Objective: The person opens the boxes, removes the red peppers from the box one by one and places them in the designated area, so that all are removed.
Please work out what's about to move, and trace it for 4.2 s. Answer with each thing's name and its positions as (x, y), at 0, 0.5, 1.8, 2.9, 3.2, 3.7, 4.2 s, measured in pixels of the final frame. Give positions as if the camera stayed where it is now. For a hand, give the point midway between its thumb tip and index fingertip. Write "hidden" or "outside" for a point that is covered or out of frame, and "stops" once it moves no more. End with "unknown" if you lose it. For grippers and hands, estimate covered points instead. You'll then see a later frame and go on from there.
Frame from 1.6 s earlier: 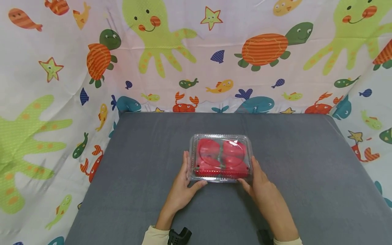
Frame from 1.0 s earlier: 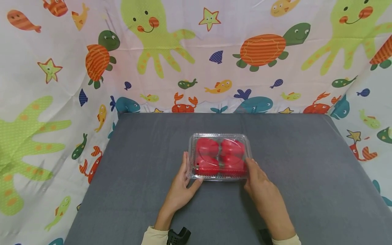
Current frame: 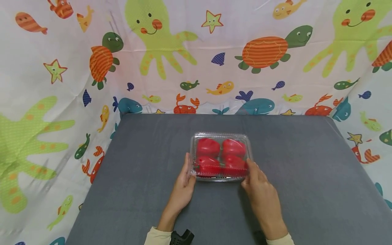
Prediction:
right hand: (249, 168) (250, 168) (257, 152) (257, 143) (257, 140) (256, 133) (257, 127)

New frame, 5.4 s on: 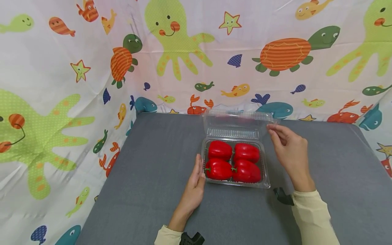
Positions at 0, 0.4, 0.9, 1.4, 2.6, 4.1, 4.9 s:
right hand: (269, 129) (268, 128) (266, 128) (265, 127) (261, 128) unknown

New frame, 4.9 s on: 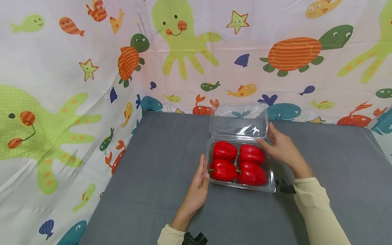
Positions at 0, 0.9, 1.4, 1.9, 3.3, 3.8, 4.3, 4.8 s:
right hand: (263, 131) (264, 139) (254, 164) (251, 174) (248, 174) (249, 174) stops

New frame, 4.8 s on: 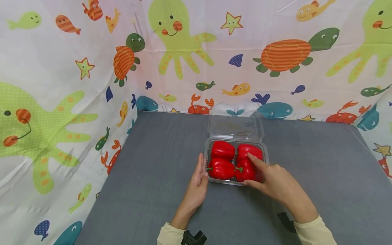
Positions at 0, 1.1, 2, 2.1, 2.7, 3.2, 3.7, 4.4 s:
red bell pepper: (248, 171) (248, 170) (252, 164) (253, 164) (263, 157) (270, 153) (274, 150) (280, 146)
right hand: (247, 170) (248, 169) (253, 165) (254, 164) (261, 158) (267, 153) (273, 150) (280, 147)

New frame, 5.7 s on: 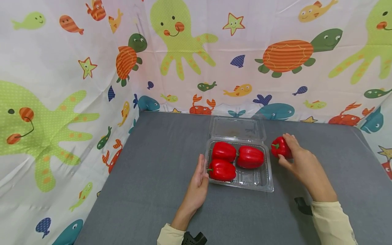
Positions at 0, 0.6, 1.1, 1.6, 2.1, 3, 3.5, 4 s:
right hand: (281, 147) (279, 147) (278, 148) (277, 148) (276, 147) (274, 144) (253, 150) (236, 160)

